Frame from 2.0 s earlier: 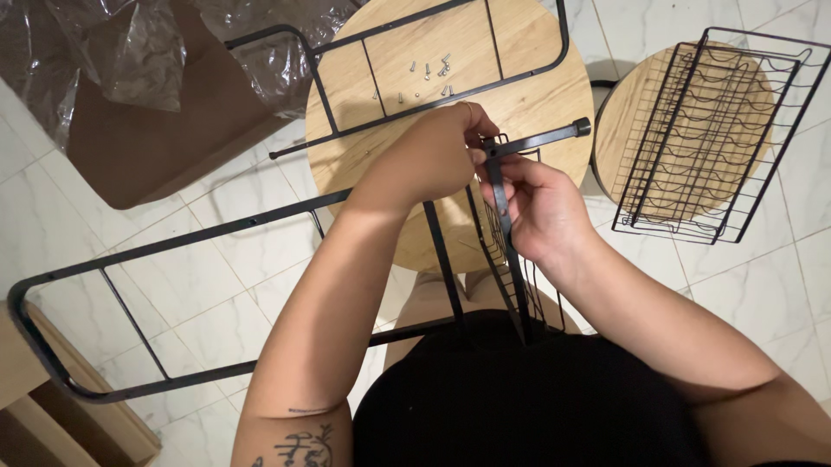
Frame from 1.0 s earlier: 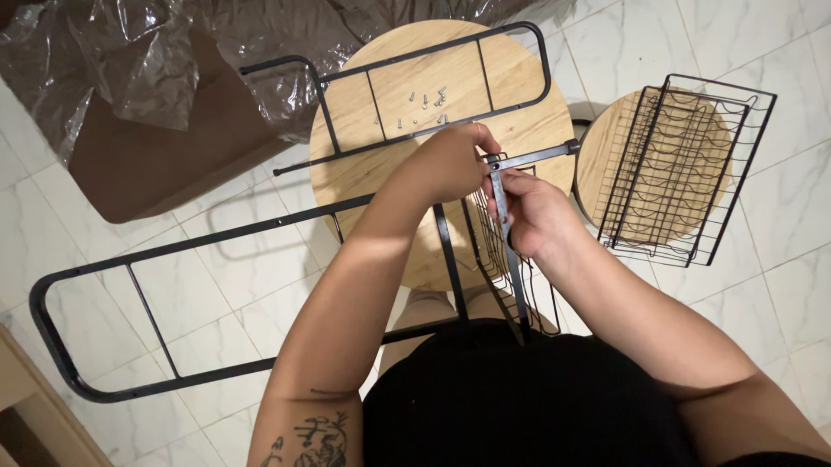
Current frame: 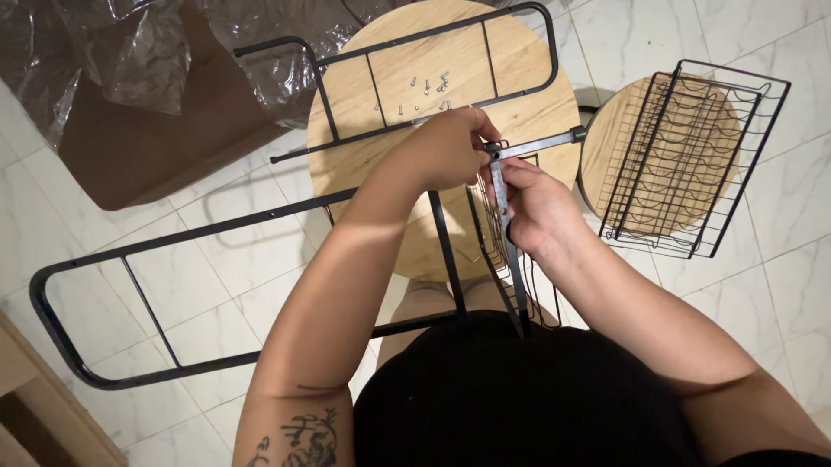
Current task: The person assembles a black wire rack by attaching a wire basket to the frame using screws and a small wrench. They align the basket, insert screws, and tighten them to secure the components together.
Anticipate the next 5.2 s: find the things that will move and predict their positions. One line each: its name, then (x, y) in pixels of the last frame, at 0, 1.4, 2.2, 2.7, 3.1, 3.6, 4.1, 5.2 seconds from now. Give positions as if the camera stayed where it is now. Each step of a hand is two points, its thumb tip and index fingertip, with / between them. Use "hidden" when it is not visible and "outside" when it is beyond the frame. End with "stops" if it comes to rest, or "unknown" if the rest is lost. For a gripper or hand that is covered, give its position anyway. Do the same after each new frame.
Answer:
tall black metal side frame: (275, 280) (276, 278) (281, 274) (275, 266) (272, 257) (276, 249) (271, 263) (268, 244)
black wire basket: (506, 249) (508, 251) (511, 252) (508, 245) (510, 245) (512, 248) (512, 245) (505, 228)
left hand: (483, 156)/(494, 139) (480, 158)/(489, 139) (470, 154)/(487, 136) (467, 135)/(484, 122) (467, 131)/(484, 119) (469, 128)/(488, 125) (468, 128)/(480, 125) (470, 112)/(487, 106)
right hand: (509, 166)/(498, 160) (508, 160)/(496, 163) (506, 157)/(488, 151) (495, 148)/(482, 134) (497, 145)/(490, 135) (505, 135)/(486, 132) (498, 123)/(477, 134) (505, 120)/(482, 121)

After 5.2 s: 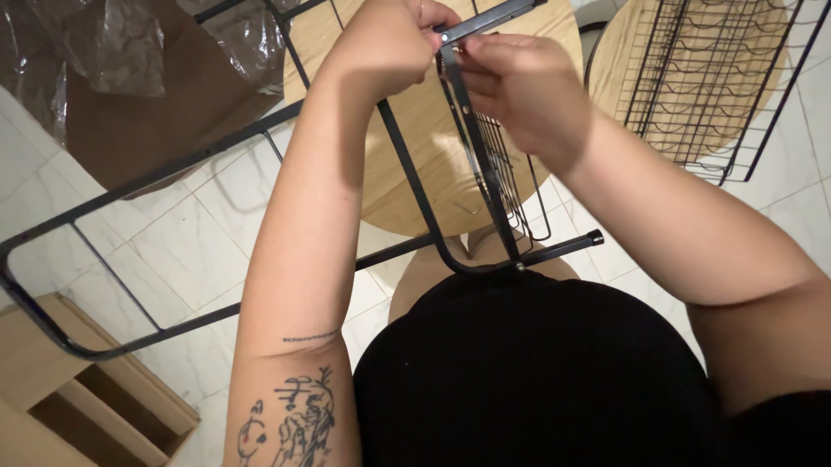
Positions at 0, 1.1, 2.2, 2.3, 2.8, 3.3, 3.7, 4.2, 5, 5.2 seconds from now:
tall black metal side frame: (240, 218) (252, 191) (243, 224) (243, 226) (235, 226) (245, 225) (245, 226) (249, 220) (245, 215) (243, 217)
black wire basket: (493, 169) (497, 154) (482, 154) (478, 155) (474, 163) (475, 158) (476, 155) (479, 151) (471, 148) (468, 150)
small silver wrench: hidden (484, 174) (456, 47) (454, 45) (457, 56) hidden hidden hidden hidden hidden
left hand: (437, 37)/(459, 27) (416, 56)/(447, 33) (458, 22)/(468, 1) (439, 35)/(469, 4) (426, 46)/outside (425, 39)/outside (422, 46)/outside (436, 32)/outside (445, 29)/outside (447, 23)/outside
right hand: (473, 37)/(448, 44) (483, 183)/(483, 182) (454, 43)/(442, 32) (456, 39)/(444, 31) (453, 49)/(444, 41) (447, 56)/(438, 38) (463, 41)/(450, 40) (441, 46)/(462, 36) (432, 53)/(446, 37) (437, 53)/(432, 38)

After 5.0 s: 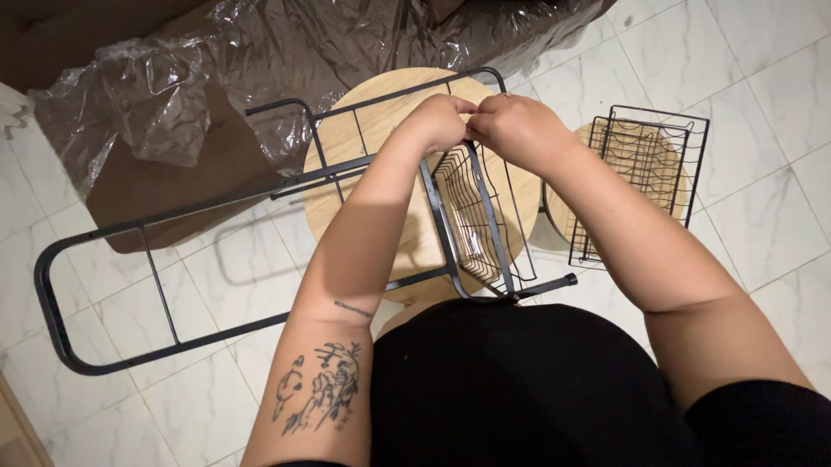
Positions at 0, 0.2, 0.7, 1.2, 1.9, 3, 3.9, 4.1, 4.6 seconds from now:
left hand: (467, 135)/(475, 113) (468, 133)/(478, 112) (467, 137)/(478, 108) (467, 126)/(482, 114) (459, 133)/(473, 101) (456, 144)/(468, 118) (452, 145)/(469, 105) (451, 146)/(468, 106) (448, 143)/(467, 96)
right hand: (469, 138)/(477, 131) (473, 138)/(469, 130) (473, 135)/(478, 124) (478, 135)/(467, 117) (479, 132)/(471, 126) (473, 142)/(472, 135) stops

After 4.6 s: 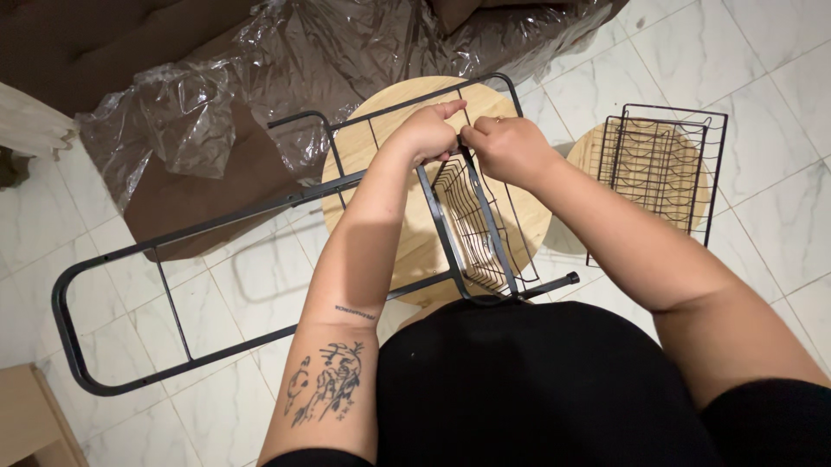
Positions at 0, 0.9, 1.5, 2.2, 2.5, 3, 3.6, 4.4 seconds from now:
tall black metal side frame: (286, 265) (288, 265) (282, 269) (297, 269) (306, 253) (312, 236) (309, 207) (365, 158)
black wire basket: (476, 226) (477, 227) (473, 225) (486, 221) (487, 208) (485, 198) (488, 192) (503, 176)
left hand: (447, 148)/(467, 102) (442, 149)/(463, 98) (448, 148)/(465, 92) (451, 145)/(468, 114) (450, 132)/(456, 94) (444, 256)/(423, 218) (448, 245)/(446, 242) (451, 220)/(448, 222)
right hand: (481, 147)/(470, 140) (474, 148)/(476, 143) (470, 150)/(477, 148) (486, 229)/(495, 221) (483, 214)/(488, 211) (481, 203)/(482, 203) (628, 172)/(616, 173) (502, 245)/(501, 242)

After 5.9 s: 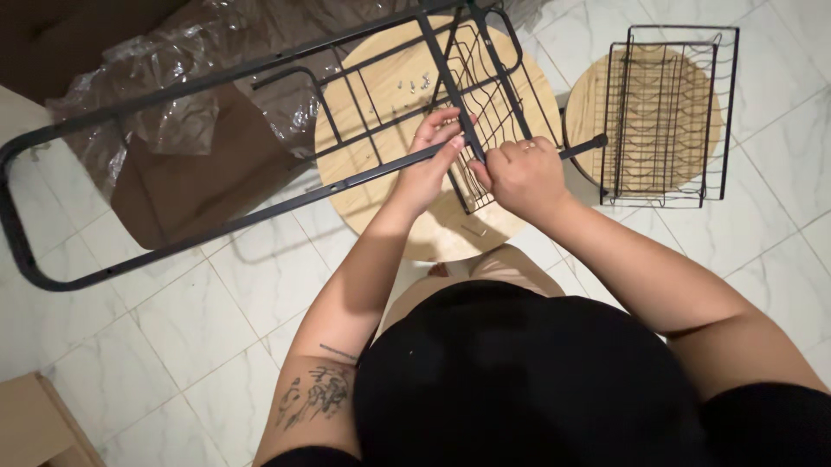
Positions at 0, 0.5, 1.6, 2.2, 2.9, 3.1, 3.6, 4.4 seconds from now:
tall black metal side frame: (279, 130) (263, 93) outside outside (558, 67) (553, 93) (520, 139) (487, 153)
black wire basket: (487, 104) (475, 136) (439, 133) (421, 126) (327, 206) (324, 222) (338, 244) (334, 224)
left hand: (457, 141)/(456, 114) (459, 136)/(450, 101) (325, 200)/(338, 203) (279, 191)/(294, 194) (236, 237)/(233, 221) (268, 255)/(261, 233) (319, 239)/(317, 221) (326, 203)/(322, 186)
right hand: (470, 166)/(498, 168) (490, 131)/(516, 145) (562, 48)/(569, 74) (546, 45)/(573, 1) (492, 133)/(485, 125) (476, 165)/(470, 158) (439, 223)/(436, 230) (418, 228)/(416, 234)

